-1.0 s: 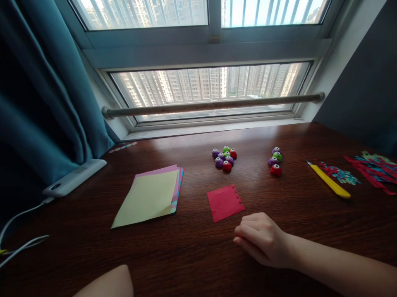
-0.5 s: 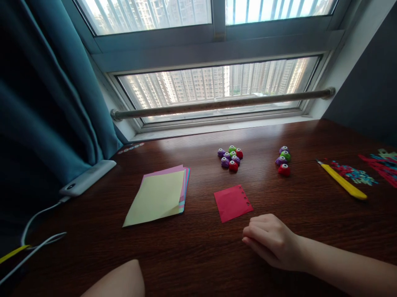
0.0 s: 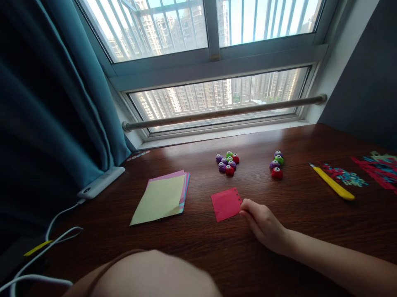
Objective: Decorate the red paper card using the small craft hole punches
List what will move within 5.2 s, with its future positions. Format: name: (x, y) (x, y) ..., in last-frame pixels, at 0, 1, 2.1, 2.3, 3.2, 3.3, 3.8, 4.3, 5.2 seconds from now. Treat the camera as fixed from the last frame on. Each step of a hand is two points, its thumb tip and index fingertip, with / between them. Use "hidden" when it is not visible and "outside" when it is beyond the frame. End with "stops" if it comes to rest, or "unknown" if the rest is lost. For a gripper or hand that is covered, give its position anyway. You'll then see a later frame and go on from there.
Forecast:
red craft punch: (230, 171) (230, 171) (246, 197) (246, 197) (244, 198) (244, 200) (242, 204) (241, 206) (243, 201)
left hand: outside/(227, 286) (232, 225)/(233, 212) (230, 215)/(226, 191) (227, 212)/(226, 192) (230, 215)/(231, 198) (231, 216)/(230, 198) (232, 219)/(230, 197) unknown
right hand: (244, 213)/(245, 220) (234, 181)/(230, 164) (249, 203)/(242, 194) (249, 203)/(244, 193) (246, 204)/(242, 196) (247, 206)/(242, 198) (247, 209)/(241, 199) (247, 209)/(240, 202) (251, 193)/(245, 190)

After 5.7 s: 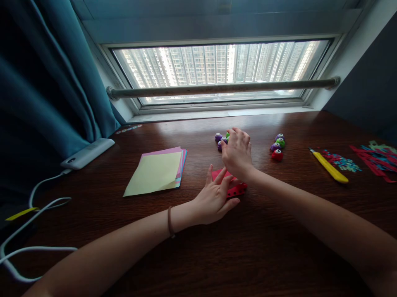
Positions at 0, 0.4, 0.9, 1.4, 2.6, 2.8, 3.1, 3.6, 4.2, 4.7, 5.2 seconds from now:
red craft punch: (242, 185) hidden hidden hidden (247, 173) (253, 162) (265, 154) stops
left hand: (239, 199)/(240, 177) (240, 201)/(239, 184) (241, 202)/(238, 184) (241, 204)/(240, 180) (225, 191)/(232, 174) (225, 191)/(232, 174) (223, 192)/(232, 175) (222, 191)/(232, 175) (222, 193)/(231, 175) (223, 192)/(231, 174) (222, 194)/(235, 177)
right hand: (224, 144)/(229, 133) (223, 149)/(229, 142) (224, 150)/(230, 147) (223, 148)/(224, 150) (252, 177)/(248, 159) (256, 166)/(257, 152) (266, 157)/(270, 148) (250, 185)/(242, 180) (251, 192)/(241, 186) (254, 191)/(242, 184) (248, 185)/(247, 183)

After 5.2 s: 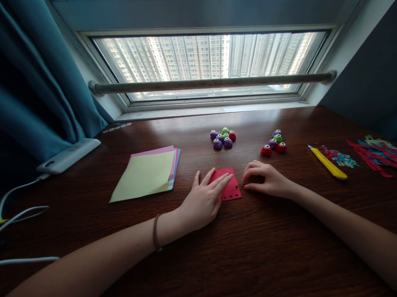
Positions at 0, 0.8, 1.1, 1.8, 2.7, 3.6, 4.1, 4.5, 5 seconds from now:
purple craft punch: (228, 143) (228, 143) (228, 143) (228, 143) (241, 161) (243, 176) (244, 176) (241, 180) (239, 180)
left hand: (218, 195)/(232, 177) (217, 199)/(232, 182) (217, 199)/(233, 183) (217, 199)/(232, 183) (221, 192)/(221, 171) (222, 193)/(221, 169) (222, 194)/(222, 170) stops
right hand: (246, 186)/(244, 183) (316, 128)/(317, 124) (356, 138)/(364, 133) (309, 127)/(309, 129) (241, 164)/(241, 156) (245, 181)/(242, 171) (245, 180)/(243, 171) (245, 185)/(242, 175) (244, 184)/(240, 175)

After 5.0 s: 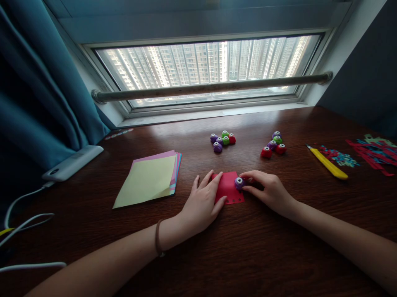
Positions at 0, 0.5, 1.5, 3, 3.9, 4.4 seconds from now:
purple craft punch: (239, 183) (239, 183) (241, 185) (240, 187) (240, 180) (267, 154)
left hand: (225, 197)/(224, 174) (225, 195)/(225, 174) (242, 203)/(245, 178) (248, 215)/(241, 178) (228, 197)/(236, 177) (227, 199)/(233, 176)
right hand: (245, 187)/(241, 178) (245, 188)/(240, 177) (237, 145)/(233, 137) (230, 150)/(228, 147) (245, 184)/(240, 168) (267, 157)/(268, 151)

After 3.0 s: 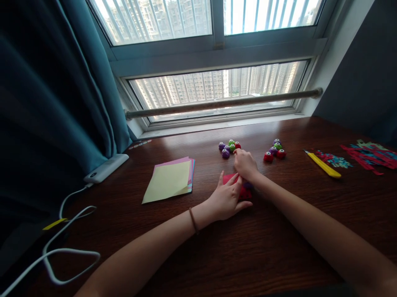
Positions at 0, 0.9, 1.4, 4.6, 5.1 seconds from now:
purple craft punch: (247, 186) (247, 175) (268, 156) (271, 150) (271, 150)
left hand: (254, 205)/(247, 176) (237, 193)/(243, 176) (236, 195)/(241, 175) (236, 191)/(235, 174) (236, 191)/(235, 175)
right hand: (236, 154)/(234, 153) (250, 182)/(245, 168) (269, 161)/(269, 155) unknown

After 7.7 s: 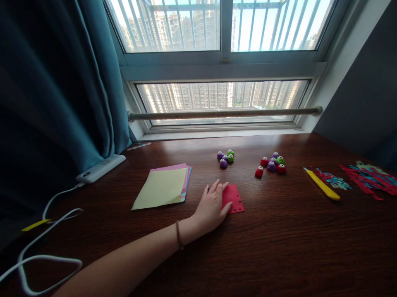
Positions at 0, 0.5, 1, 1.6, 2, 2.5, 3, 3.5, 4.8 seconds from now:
red craft punch: (259, 172) (259, 172) (259, 172) (259, 175) (256, 178) (254, 181) (244, 187) stops

